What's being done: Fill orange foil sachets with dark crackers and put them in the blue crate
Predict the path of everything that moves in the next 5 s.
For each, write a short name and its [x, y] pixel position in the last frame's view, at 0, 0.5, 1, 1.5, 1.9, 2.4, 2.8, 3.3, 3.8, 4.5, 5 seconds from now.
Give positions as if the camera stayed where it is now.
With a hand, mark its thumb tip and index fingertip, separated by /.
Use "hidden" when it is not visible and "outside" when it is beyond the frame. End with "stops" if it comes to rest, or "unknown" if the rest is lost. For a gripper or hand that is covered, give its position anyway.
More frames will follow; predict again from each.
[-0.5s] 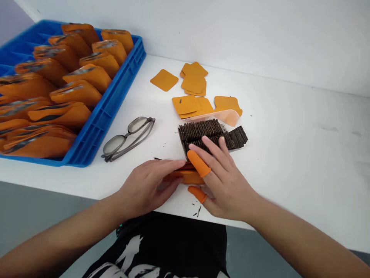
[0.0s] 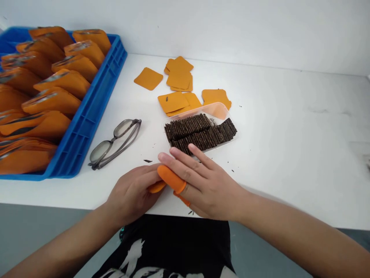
stack of orange sachets: [157, 185] [162, 175] [174, 171] [168, 182] [169, 183] [170, 198] [172, 185] [170, 172] [164, 169] [159, 175] [136, 120]
single orange foil sachet: hidden hidden hidden hidden hidden hidden hidden hidden hidden [180, 170] [187, 162]
right hand: [183, 188]/[160, 172] [179, 195]/[157, 182] [205, 162]/[199, 166] [193, 174]/[187, 172] [187, 178]/[183, 172] [193, 183]/[188, 186] [194, 176]/[182, 176] [196, 173]/[188, 175] [201, 170]/[194, 159] [205, 168]/[198, 164] [217, 160]/[209, 152]

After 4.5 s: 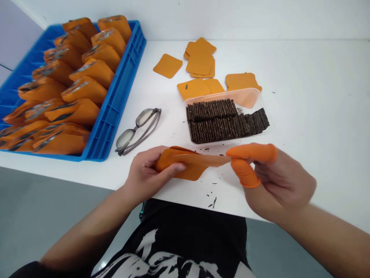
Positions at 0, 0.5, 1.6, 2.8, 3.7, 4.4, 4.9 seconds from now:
stack of orange sachets: [180, 164] [159, 105] [160, 96] stops
single orange foil sachet: [205, 160] [213, 152] [234, 141] [233, 169] [225, 172] [227, 180] [227, 182]
left hand: [185, 166]/[180, 159] [154, 108]/[162, 100] [218, 145]/[233, 138] [239, 177]/[245, 134] [222, 183]/[240, 147] [245, 191]/[257, 157] [258, 215]/[246, 163]
right hand: [234, 160]/[228, 155] [250, 152]/[242, 142] [242, 153]/[242, 141] [226, 165]/[258, 186] [221, 192]/[238, 175] [243, 229]/[234, 186] [244, 203]/[233, 193]

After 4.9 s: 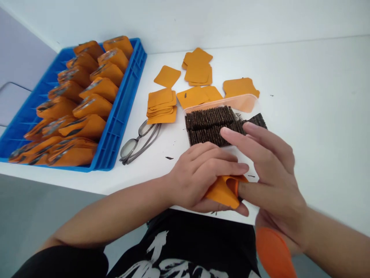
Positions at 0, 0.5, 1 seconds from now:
single orange foil sachet: [225, 191] [214, 186] [219, 189]
left hand: [256, 225]/[242, 172] [242, 206]/[227, 172] [244, 215]/[226, 163]

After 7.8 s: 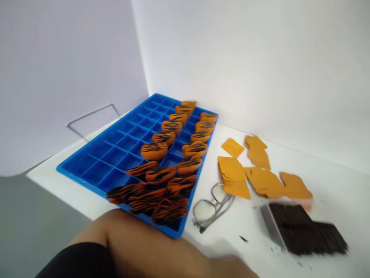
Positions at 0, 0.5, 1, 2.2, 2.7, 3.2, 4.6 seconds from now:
stack of orange sachets: [234, 175] [234, 175] [236, 177] [279, 171] [289, 182] [291, 184] [312, 179]
small pile of orange sachets: [295, 186] [295, 186] [286, 177] [293, 178] hidden hidden hidden

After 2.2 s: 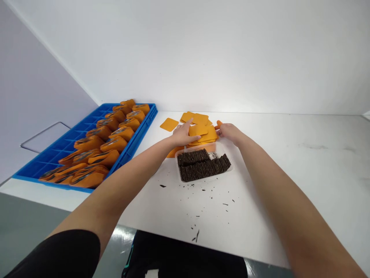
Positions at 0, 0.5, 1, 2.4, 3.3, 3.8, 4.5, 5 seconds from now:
stack of orange sachets: [199, 132] [203, 138] [203, 139] [210, 128] [208, 137] [205, 141] [205, 128] [200, 128]
left hand: [201, 137]/[194, 125] [206, 150]/[206, 132] [204, 153]/[202, 127] [187, 153]/[188, 137] [199, 137]/[189, 127] [201, 152]/[199, 130] [208, 136]/[203, 130] [199, 135]/[199, 127]
right hand: [211, 127]/[214, 130] [205, 139]/[208, 135] [203, 140]/[205, 138] [210, 137]/[211, 131] [206, 141]/[210, 131] [211, 149]/[207, 139] [205, 131]/[211, 123] [204, 139]/[201, 123]

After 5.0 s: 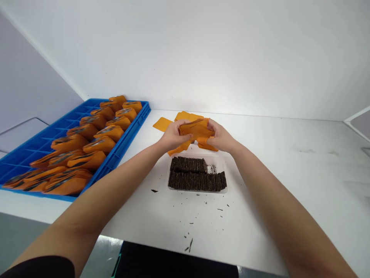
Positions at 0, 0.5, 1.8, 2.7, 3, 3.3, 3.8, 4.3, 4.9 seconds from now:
stack of orange sachets: [195, 130] [197, 135] [196, 133] [189, 137] [194, 137] [193, 137] [194, 135] [192, 122] [180, 109]
small pile of orange sachets: hidden hidden hidden hidden hidden hidden hidden [215, 141] [233, 106]
left hand: [194, 136]/[194, 128] [197, 144]/[201, 136] [196, 140]/[192, 131] [193, 145]/[193, 142] [190, 144]/[194, 137] [191, 144]/[194, 138] [196, 142]/[191, 145] [192, 121]/[200, 118] [184, 114]/[188, 110]

